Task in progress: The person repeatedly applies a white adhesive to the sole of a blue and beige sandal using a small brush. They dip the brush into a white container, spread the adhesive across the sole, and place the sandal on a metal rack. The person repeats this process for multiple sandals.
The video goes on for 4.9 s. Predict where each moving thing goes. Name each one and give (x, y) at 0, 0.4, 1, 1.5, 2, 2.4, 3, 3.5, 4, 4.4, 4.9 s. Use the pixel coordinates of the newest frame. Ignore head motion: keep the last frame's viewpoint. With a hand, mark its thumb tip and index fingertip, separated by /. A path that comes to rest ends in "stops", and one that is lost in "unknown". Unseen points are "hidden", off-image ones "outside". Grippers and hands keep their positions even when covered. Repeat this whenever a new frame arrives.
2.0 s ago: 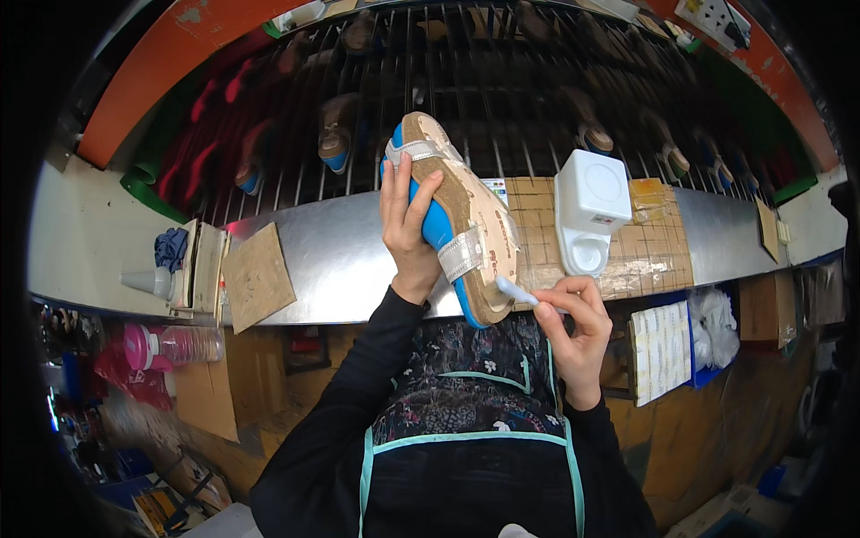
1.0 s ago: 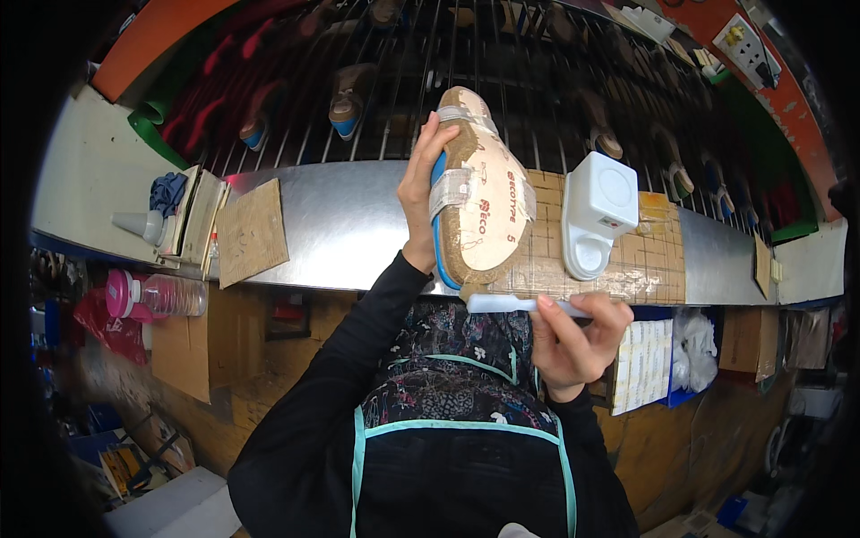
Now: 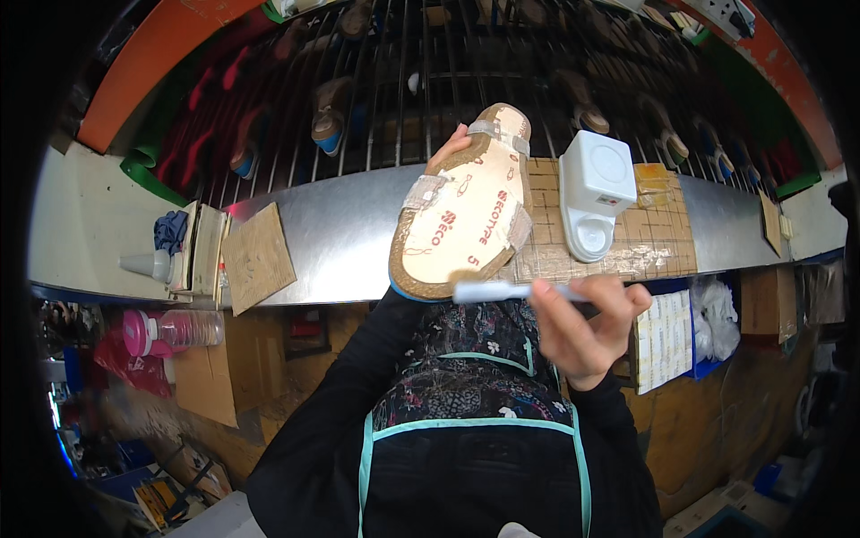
blue and beige sandal: (464, 208) (467, 222) (469, 223) (406, 248) (402, 243) (482, 228) (475, 242) (474, 248) (482, 251) (488, 239) (479, 217)
small white brush: (513, 291) (514, 308) (535, 309) (610, 249) (602, 261) (570, 234) (506, 206) (512, 213) (527, 217) (527, 234) (519, 252)
left hand: (471, 181)/(465, 136) (459, 196)/(470, 146) (486, 244)/(448, 153) (313, 242)/(403, 188) (350, 213)/(426, 199) (431, 204)/(486, 197) (447, 253)/(467, 218) (440, 231)/(477, 212) (452, 219)/(491, 212) (451, 194)/(495, 202) (440, 170)/(484, 179)
right hand: (536, 292)/(535, 282) (529, 302)/(532, 296) (538, 307)/(550, 298) (617, 261)/(620, 256) (613, 266)/(606, 273) (574, 247)/(585, 232) (520, 223)/(523, 204) (524, 224)/(525, 205) (538, 227)/(540, 209) (538, 242)/(539, 225) (529, 259)/(531, 244)

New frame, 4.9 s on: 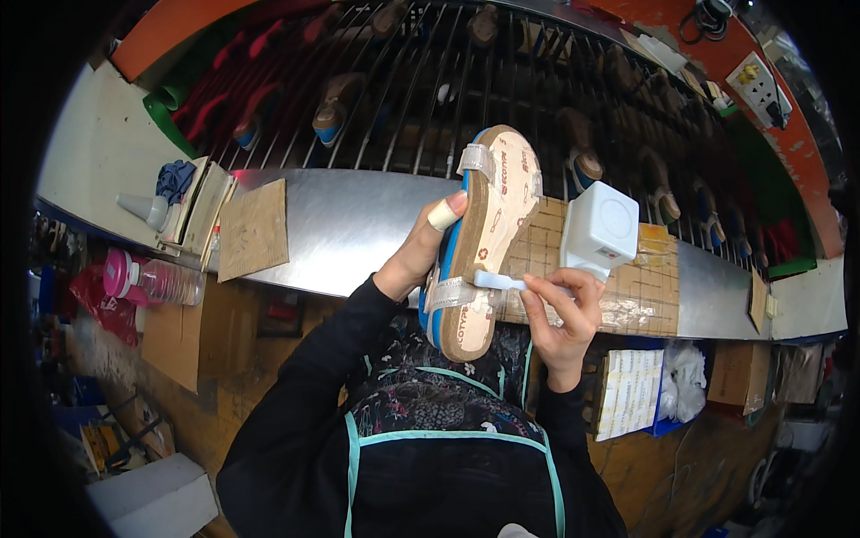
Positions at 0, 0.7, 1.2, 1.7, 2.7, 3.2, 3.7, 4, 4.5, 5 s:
blue and beige sandal: (484, 242) (492, 242) (441, 222) (448, 215) (476, 230) (488, 247) (488, 255) (484, 239) (494, 250) (451, 228)
small white brush: (515, 284) (549, 245) (493, 312) (489, 315) (488, 337) (498, 319) (494, 340) (502, 326) (546, 243) (525, 268)
left hand: (459, 189)/(495, 206) (469, 188)/(504, 203) (411, 185)/(444, 184) (421, 186)/(446, 183) (448, 164)/(492, 176) (461, 177)/(511, 192) (448, 183)/(516, 195) (452, 178)/(503, 185) (462, 226)/(493, 221) (413, 182)/(471, 196)
right hand: (522, 292)/(528, 278) (548, 259)/(560, 241) (500, 322)/(505, 309) (497, 318)/(506, 301) (495, 339)/(501, 326) (506, 325)/(513, 313) (498, 340)/(506, 329) (512, 334)/(518, 320) (554, 259)/(562, 247) (527, 279)/(522, 267)

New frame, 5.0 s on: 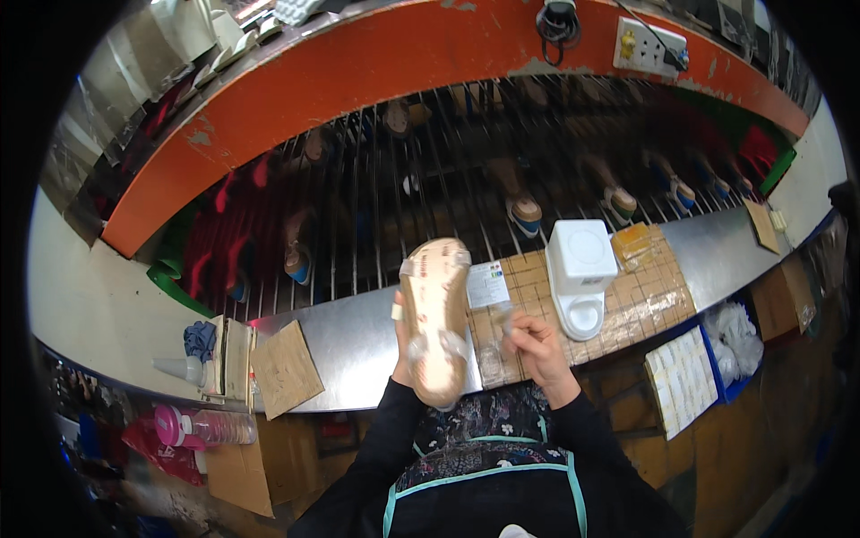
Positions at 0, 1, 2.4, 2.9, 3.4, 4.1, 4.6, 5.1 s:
blue and beige sandal: (437, 320) (395, 220) stops
small white brush: (508, 330) (527, 324) (497, 242) (618, 330) (611, 320) (609, 339) (536, 323) (524, 269)
blue and beige sandal marked 507: (519, 202) (519, 202) (447, 267) (486, 356) (417, 350) (460, 361) (494, 347) (482, 355)
left hand: (391, 295)/(445, 286) (381, 240)/(398, 229) (444, 288)/(470, 254) (471, 393)/(498, 341) (413, 400)/(343, 312) (410, 354)/(412, 322) (487, 340)/(461, 298) (467, 342)/(441, 296)
right hand: (514, 338)/(506, 330) (534, 320)/(520, 322) (476, 288)/(508, 270) (620, 332)/(611, 347) (619, 326)/(623, 327) (613, 340)/(610, 343) (542, 333)/(547, 318) (535, 284)/(542, 268)

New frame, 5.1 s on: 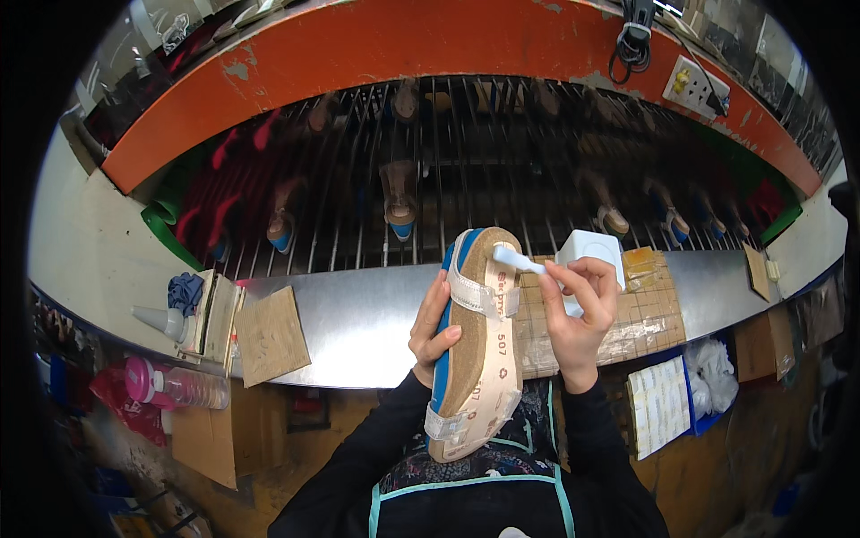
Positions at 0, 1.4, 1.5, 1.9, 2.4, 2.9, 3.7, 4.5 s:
small white brush: (529, 265) (530, 330) (530, 327) (528, 312) (531, 344) (531, 361) (539, 340) (542, 380)
blue and beige sandal marked 507: (474, 344) (474, 340) (476, 341) (475, 334) (479, 321) (489, 308) (481, 314) (482, 323)
left hand: (458, 331)/(440, 281) (454, 325)/(439, 276) (458, 327)/(443, 282) (480, 323)/(454, 295) (483, 312)/(461, 299) (492, 289)/(472, 273) (485, 299)/(465, 284) (489, 309)/(470, 281)
right hand: (537, 282)/(547, 266) (542, 345)/(548, 330) (542, 342)/(548, 327) (540, 325)/(549, 309) (534, 352)/(541, 336) (535, 367)/(546, 354) (543, 355)/(554, 341) (551, 385)/(553, 373)

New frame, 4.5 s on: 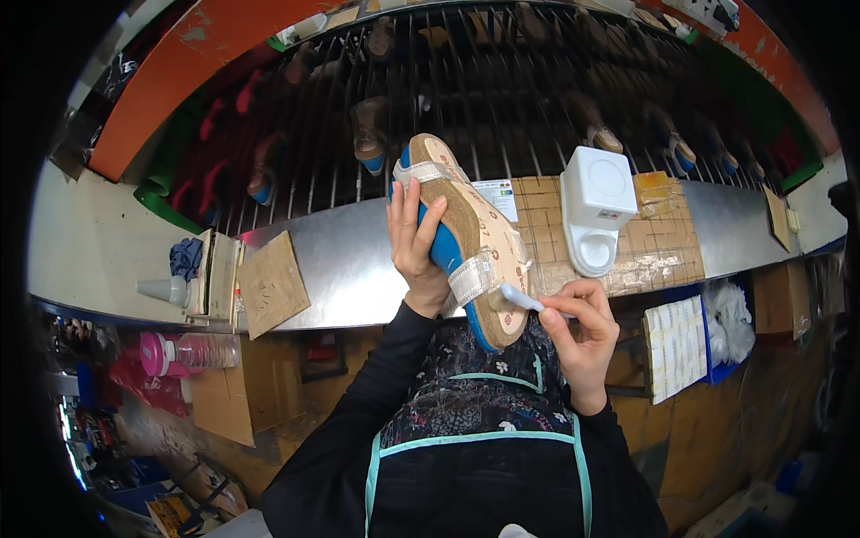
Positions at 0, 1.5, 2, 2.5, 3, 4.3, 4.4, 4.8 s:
small white brush: (531, 303) (543, 284) (559, 295) (531, 322) (521, 323) (619, 274) (613, 275) (558, 271)
blue and beige sandal marked 507: (464, 242) (464, 221) (493, 212) (480, 230) (472, 244) (428, 280) (441, 278) (500, 272)
left hand: (472, 228)/(444, 197) (473, 206)/(435, 174) (491, 194)/(461, 157) (491, 209)/(470, 161) (468, 213)/(480, 169) (374, 256)/(442, 235) (384, 247)/(453, 230) (465, 261)/(496, 238)
right hand: (541, 309)/(543, 296) (544, 304)/(555, 288) (555, 305)/(571, 292) (553, 310)/(561, 302) (536, 318)/(546, 308) (629, 277)/(626, 279) (622, 276)/(618, 278) (567, 280)/(575, 263)

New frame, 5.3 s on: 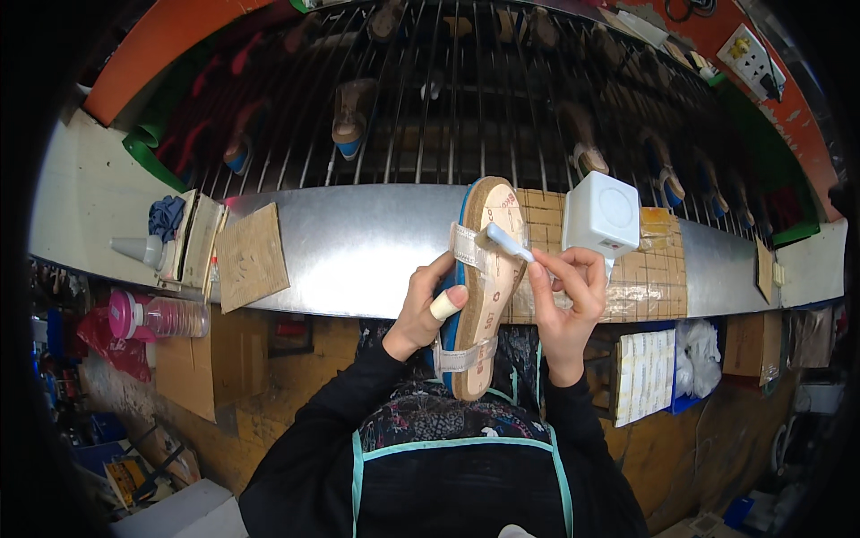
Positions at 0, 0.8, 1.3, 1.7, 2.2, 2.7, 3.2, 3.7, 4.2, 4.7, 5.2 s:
small white brush: (520, 250) (540, 245) (536, 267) (548, 254) (529, 284) (512, 304) (531, 226) (488, 309) (485, 339) (494, 330) (496, 359)
blue and beige sandal marked 507: (480, 286) (487, 285) (492, 280) (497, 278) (491, 266) (477, 244) (475, 254) (419, 233) (421, 230) (458, 229) (484, 245)
left hand: (463, 289)/(474, 255) (472, 252)/(499, 248) (474, 230)/(504, 238) (482, 239)/(510, 247) (471, 215)/(503, 228) (446, 190)/(485, 200) (435, 202)/(483, 207) (374, 213)/(410, 202) (372, 187)/(422, 175) (415, 169)/(465, 165) (445, 178)/(495, 184)
right hand: (530, 268)/(536, 252) (547, 259)/(553, 243) (546, 277)/(553, 263) (556, 266)/(566, 253) (537, 292)/(545, 279) (520, 312)/(526, 299) (540, 252)/(548, 236) (501, 323)/(507, 307) (498, 334)/(505, 320) (505, 338)/(508, 326) (508, 353)/(512, 344)

